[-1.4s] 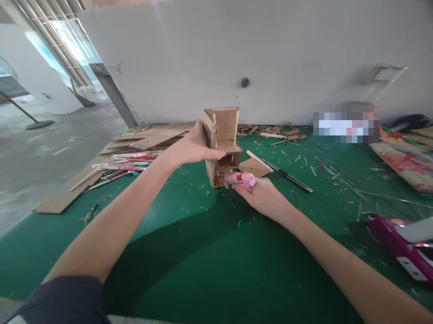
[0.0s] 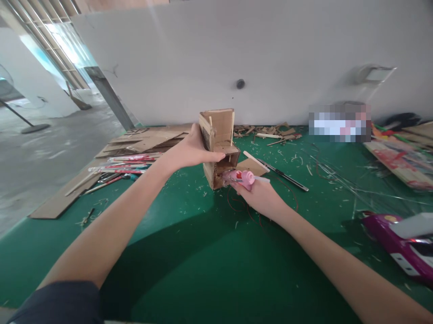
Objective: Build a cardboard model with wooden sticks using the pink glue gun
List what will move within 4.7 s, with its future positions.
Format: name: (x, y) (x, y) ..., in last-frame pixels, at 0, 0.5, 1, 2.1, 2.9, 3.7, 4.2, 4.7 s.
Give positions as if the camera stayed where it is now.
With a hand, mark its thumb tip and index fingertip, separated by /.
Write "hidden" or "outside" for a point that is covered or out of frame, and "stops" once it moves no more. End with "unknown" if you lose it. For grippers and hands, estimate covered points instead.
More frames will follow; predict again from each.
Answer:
pink glue gun: (240, 178) (239, 177) (241, 184) (225, 194) (238, 180) (242, 177) (236, 186) (224, 194)
right hand: (235, 183)/(236, 185) (233, 182)/(233, 181) (235, 188)/(237, 194) (232, 197)/(233, 195) (232, 185)/(232, 185) (233, 183)/(234, 183) (231, 190)/(235, 192) (231, 198)/(233, 195)

